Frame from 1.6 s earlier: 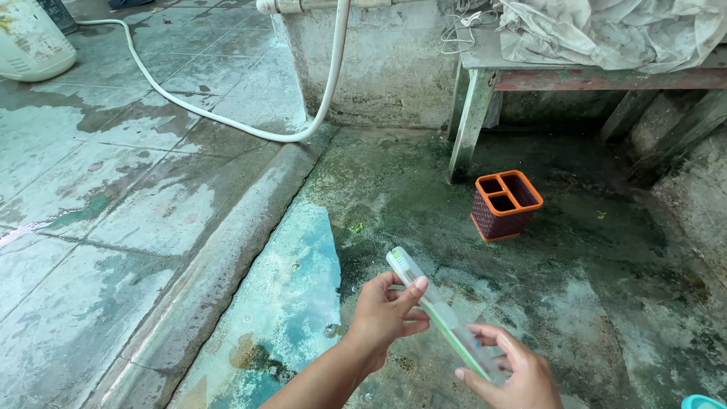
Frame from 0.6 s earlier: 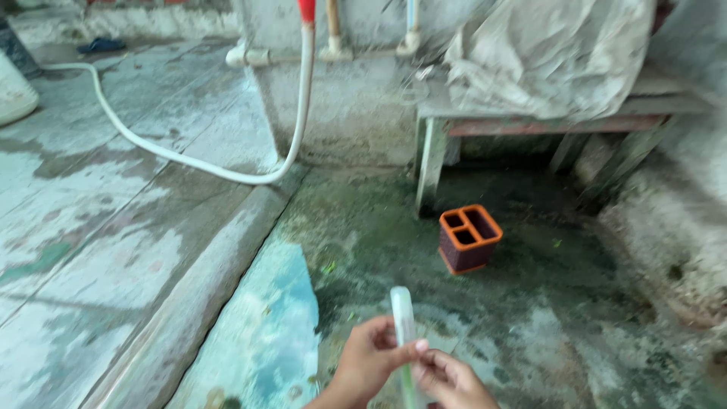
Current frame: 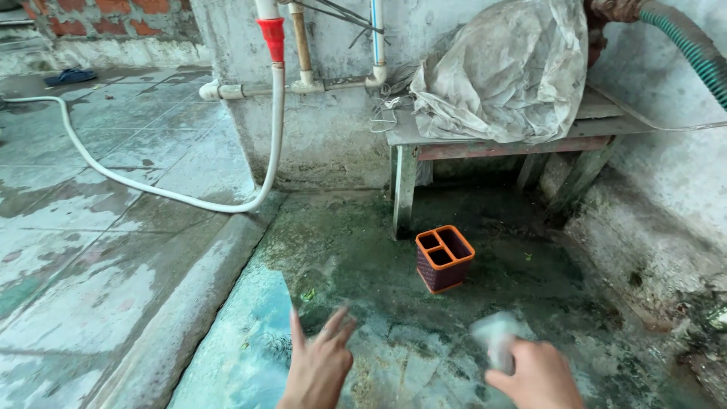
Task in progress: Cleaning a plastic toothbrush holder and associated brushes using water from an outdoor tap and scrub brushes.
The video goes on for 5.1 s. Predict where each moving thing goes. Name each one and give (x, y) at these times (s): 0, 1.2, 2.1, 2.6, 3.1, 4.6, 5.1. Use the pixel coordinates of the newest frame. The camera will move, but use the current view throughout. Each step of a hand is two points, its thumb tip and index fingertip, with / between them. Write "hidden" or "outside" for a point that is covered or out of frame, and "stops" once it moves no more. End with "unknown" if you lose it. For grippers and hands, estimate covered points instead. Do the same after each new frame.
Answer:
clear case with green toothbrush: (498, 341) (457, 263) (475, 258) stops
left hand: (383, 365)/(380, 333) (385, 395)/(386, 371) outside outside outside outside/(722, 167) (684, 198)/(702, 224)
right hand: (482, 365)/(487, 356) (475, 252)/(482, 241) outside unknown

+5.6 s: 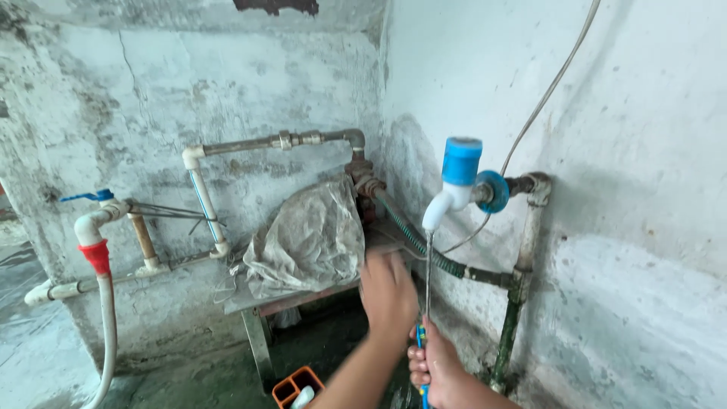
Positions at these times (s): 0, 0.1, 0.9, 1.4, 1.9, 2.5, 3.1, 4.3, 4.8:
blue toothbrush: (423, 364) (421, 363) (431, 343) (463, 370) (411, 354) (276, 378) outside stops
left hand: (401, 255)/(390, 255) (422, 190)/(407, 202) (451, 147)/(442, 166) (335, 377)/(341, 378) outside outside outside outside outside
right hand: (425, 317)/(418, 337) (427, 309)/(417, 332) (410, 290)/(398, 291) (388, 364)/(396, 369) (387, 343)/(382, 346) (288, 360)/(294, 349) (313, 388)/(324, 379) outside outside

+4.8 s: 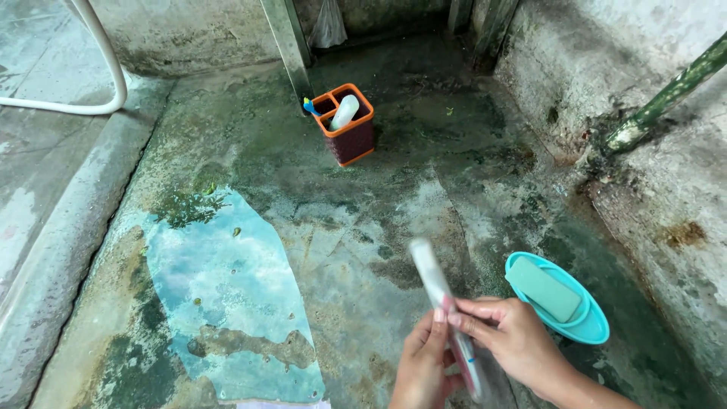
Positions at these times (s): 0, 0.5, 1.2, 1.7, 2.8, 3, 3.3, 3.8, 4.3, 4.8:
clear hinged toothbrush case: (448, 318) (453, 368) (424, 329) (420, 279) (404, 292) (405, 293) (402, 296) (401, 277) stops
red and white toothbrush: (453, 324) (445, 392) (430, 324) (421, 284) (463, 287) (494, 344) (486, 350) stops
turquoise scrub brush: (556, 297) (556, 297) (556, 297) (556, 297) (556, 297) (556, 297) (556, 297) (529, 268) (544, 244) (546, 222)
left hand: (435, 313)/(454, 307) (459, 372)/(478, 361) (445, 332)/(447, 322) (409, 270)/(425, 262) (390, 292)/(394, 286) (385, 287)/(393, 285) (393, 283)/(387, 271) (410, 318)/(373, 285) (408, 315)/(366, 285) (404, 314)/(365, 281)
right hand: (455, 324)/(447, 308) (479, 362)/(462, 344) (451, 310)/(437, 293) (424, 306)/(439, 272) (467, 314)/(476, 307) (506, 347)/(515, 339) (525, 310)/(555, 237) (513, 291)/(508, 235) (524, 213)/(509, 227) (540, 184)/(498, 198)

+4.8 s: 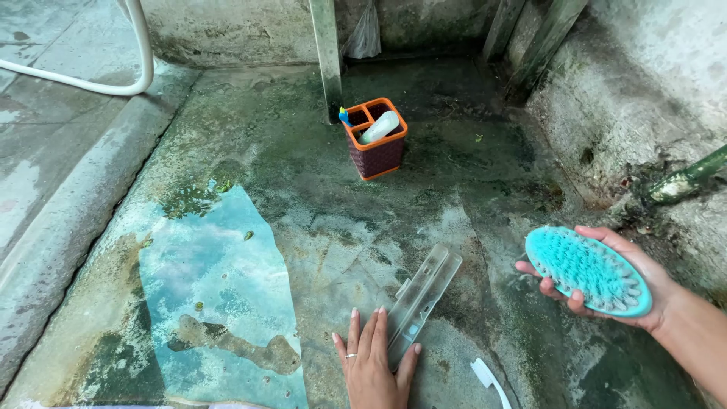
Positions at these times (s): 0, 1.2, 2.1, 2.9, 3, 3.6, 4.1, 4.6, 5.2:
clear hinged toothbrush case: (419, 307) (426, 292) (433, 289) (436, 277) (422, 290) (436, 287) (433, 294) (445, 290) (448, 277)
turquoise scrub brush: (587, 272) (433, 306) (477, 255) (427, 286) (435, 252) (439, 276) (459, 249) (526, 250) (555, 274)
left hand: (417, 348)/(379, 307) (401, 320)/(386, 290) (401, 329)/(395, 294) (399, 330)/(397, 293) (400, 327)/(396, 293) (407, 323)/(399, 292) (407, 332)/(403, 298) (410, 326)/(404, 295) (460, 271)/(430, 255)
right hand: (580, 230)/(530, 238) (449, 328)/(423, 279) (461, 283)/(453, 237) (426, 302)/(412, 256) (434, 283)/(434, 242) (441, 300)/(418, 250) (456, 277)/(445, 236) (507, 275)/(516, 220) (560, 288)/(558, 281)

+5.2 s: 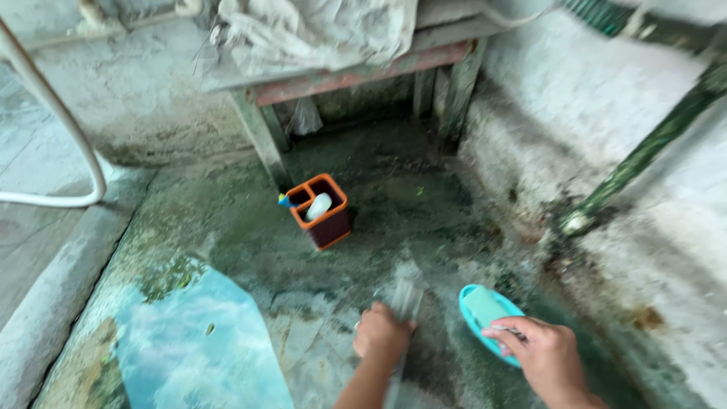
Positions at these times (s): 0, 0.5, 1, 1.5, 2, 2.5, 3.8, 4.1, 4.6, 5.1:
clear hinged toothbrush case: (401, 335) (354, 315) (327, 307) (362, 296) (358, 300) (360, 310) (319, 341) (320, 347) (307, 339) (304, 349)
turquoise scrub brush: (494, 323) (494, 323) (494, 323) (494, 323) (494, 323) (494, 323) (408, 340) (412, 345) (395, 346) (392, 331)
left hand: (411, 326)/(382, 315) (382, 304)/(363, 293) (337, 297)/(325, 293) (351, 301)/(354, 291) (349, 308)/(349, 299) (351, 314)/(354, 301) (369, 334)/(374, 331) (368, 340)/(378, 339) (351, 330)/(361, 328) (349, 335)/(359, 335)
right hand: (497, 330)/(495, 323) (393, 262)/(397, 258) (353, 271)/(351, 265) (388, 279)/(381, 276) (354, 283)/(359, 289) (415, 288)/(428, 282) (390, 308)/(405, 277) (392, 311)/(406, 288) (380, 311)/(382, 301) (372, 304)/(381, 290)

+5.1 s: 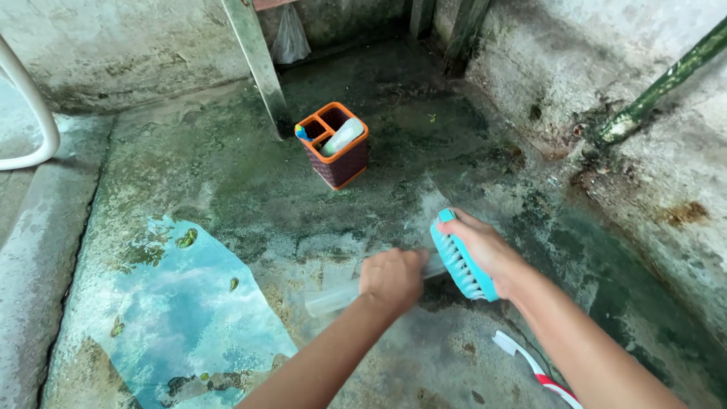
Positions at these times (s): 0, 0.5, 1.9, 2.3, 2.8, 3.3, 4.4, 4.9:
clear hinged toothbrush case: (363, 287) (357, 287) (409, 268) (401, 261) (393, 266) (390, 249) (395, 279) (365, 254)
turquoise scrub brush: (462, 257) (461, 275) (529, 253) stops
left hand: (410, 268)/(418, 267) (403, 267)/(412, 261) (416, 272)/(422, 260) (407, 261)/(411, 255) (400, 262)/(400, 260) (400, 243)/(399, 249) (409, 247)/(409, 238) (340, 224)/(369, 196)
right hand: (441, 232)/(439, 219) (441, 235)/(436, 231) (429, 261)/(422, 224) (423, 280)/(422, 264) (417, 257)/(404, 249) (406, 238)/(399, 228) (405, 232)/(404, 218) (376, 271)/(379, 242)

